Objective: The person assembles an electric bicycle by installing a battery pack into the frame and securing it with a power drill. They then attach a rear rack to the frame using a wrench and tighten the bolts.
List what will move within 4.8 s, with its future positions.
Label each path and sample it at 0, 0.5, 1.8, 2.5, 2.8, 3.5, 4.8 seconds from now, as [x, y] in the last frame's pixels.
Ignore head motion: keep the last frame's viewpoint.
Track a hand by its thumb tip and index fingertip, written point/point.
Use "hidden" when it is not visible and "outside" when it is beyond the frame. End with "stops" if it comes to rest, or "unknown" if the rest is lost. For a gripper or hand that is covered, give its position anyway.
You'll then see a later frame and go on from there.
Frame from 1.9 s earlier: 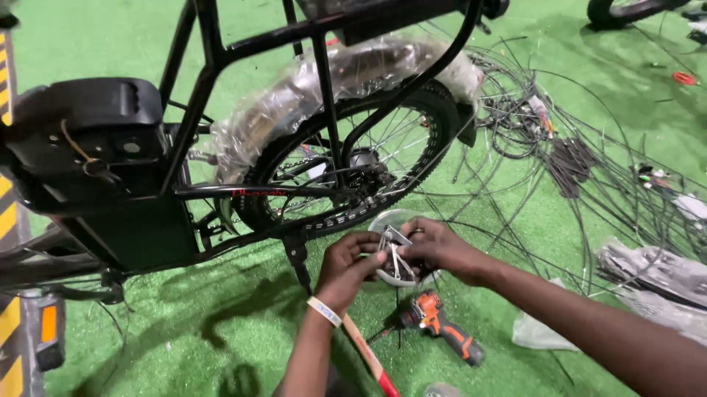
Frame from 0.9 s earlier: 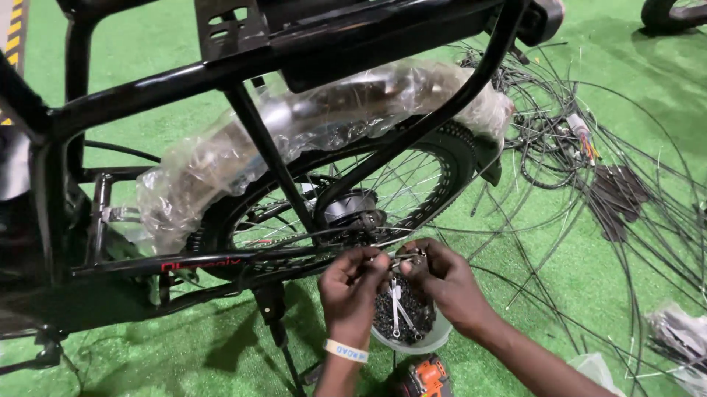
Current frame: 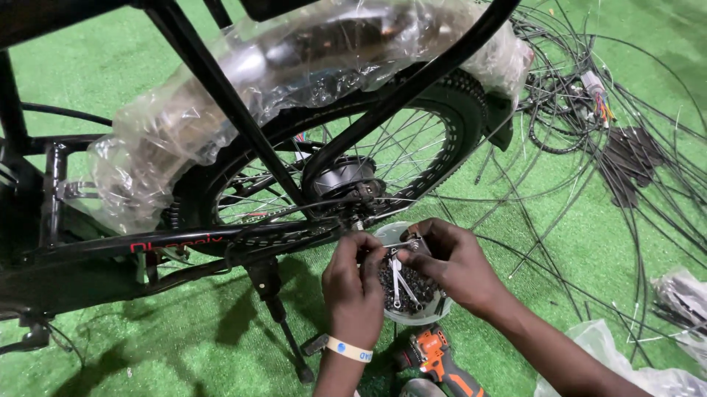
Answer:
folding metal hex key multi-tool: [407, 244] [420, 243] [442, 189] [437, 188] [434, 187] [416, 192] [405, 222]
left hand: [374, 245]/[380, 247] [396, 269]/[395, 265] [360, 208]/[369, 198] [393, 236]/[378, 215] [388, 239]/[380, 214] [388, 232]/[385, 218] [380, 207]/[377, 219]
right hand: [399, 254]/[405, 240] [403, 255]/[407, 239] [418, 179]/[418, 183] [413, 180]/[414, 182] [409, 181]/[411, 183] [411, 206]/[398, 186] [386, 224]/[389, 222]

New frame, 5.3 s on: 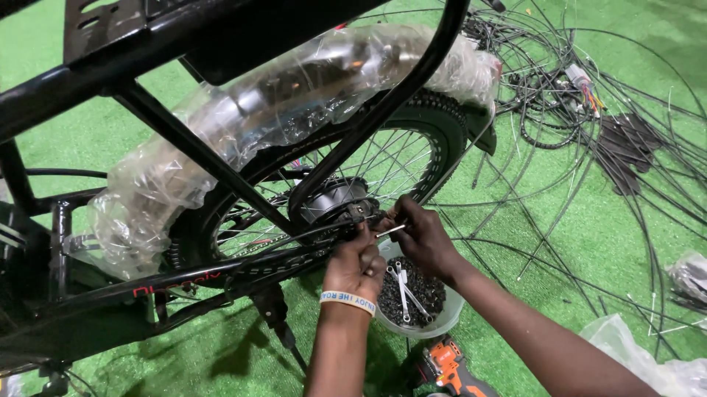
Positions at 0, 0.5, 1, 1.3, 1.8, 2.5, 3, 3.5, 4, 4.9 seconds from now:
folding metal hex key multi-tool: [395, 227] [421, 218] [418, 203] [408, 200] [427, 203] [420, 197] [414, 192] [412, 197] [420, 193] [401, 217]
right hand: [386, 228]/[391, 224] [409, 223]/[415, 222] [397, 209]/[402, 208] [395, 207]/[401, 209] [416, 218]/[417, 180] [423, 199]/[445, 199] [444, 194]/[427, 187] [421, 206]/[414, 184] [412, 198]/[422, 188] [388, 217]/[380, 221]

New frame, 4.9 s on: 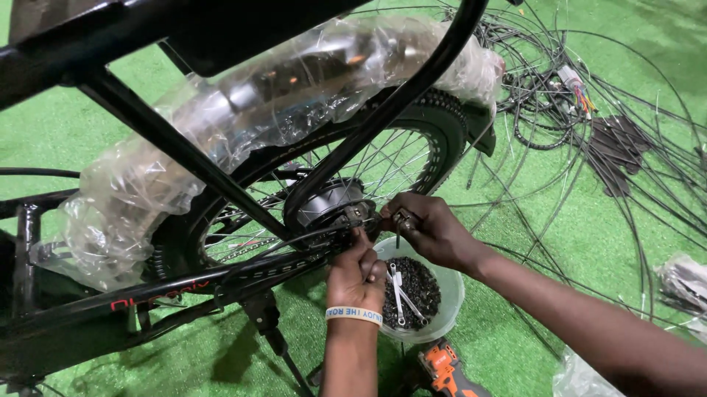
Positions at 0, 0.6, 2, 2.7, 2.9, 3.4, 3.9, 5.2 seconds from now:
folding metal hex key multi-tool: [402, 221] [396, 221] [418, 200] [418, 203] [410, 204] [395, 208] [422, 202] [408, 201]
right hand: [388, 220]/[380, 225] [393, 230]/[386, 221] [405, 213]/[408, 205] [399, 215]/[400, 207] [400, 213]/[398, 206] [394, 216]/[397, 208] [439, 231]/[433, 201] [405, 221]/[428, 197]

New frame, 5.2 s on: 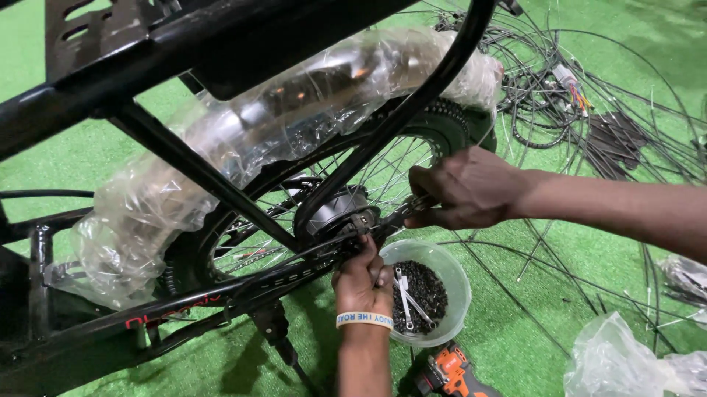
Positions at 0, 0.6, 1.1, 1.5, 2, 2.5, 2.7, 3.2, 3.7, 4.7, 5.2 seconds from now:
folding metal hex key multi-tool: [420, 204] [425, 198] [431, 210] [423, 204] [416, 212] [384, 204] [380, 195] [384, 173] [423, 206] [422, 204] [449, 202]
right hand: [418, 224]/[440, 199] [426, 194]/[423, 192] [405, 214]/[432, 230] [403, 211]/[413, 221] [401, 224]/[412, 215] [383, 200]/[404, 202] [379, 194]/[406, 202] [380, 167]/[412, 198] [410, 210]/[420, 198] [398, 202]/[419, 207] [423, 194]/[429, 199]

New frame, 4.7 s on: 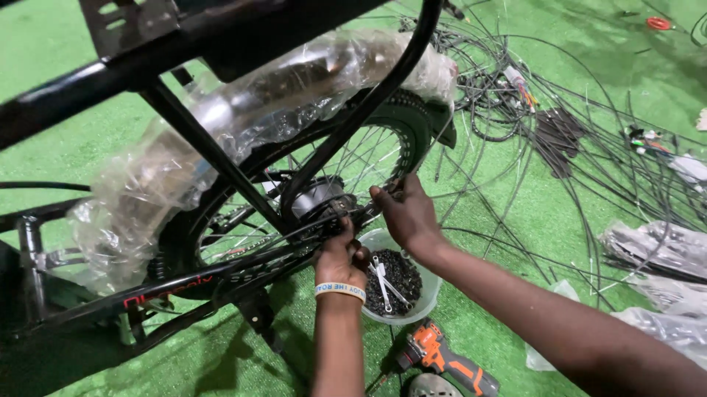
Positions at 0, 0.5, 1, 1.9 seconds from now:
folding metal hex key multi-tool: [391, 189] [414, 185] [403, 195] [388, 189]
right hand: [370, 187]/[388, 192] [391, 179]/[396, 183] [378, 184]/[384, 199] [367, 196]/[384, 207]

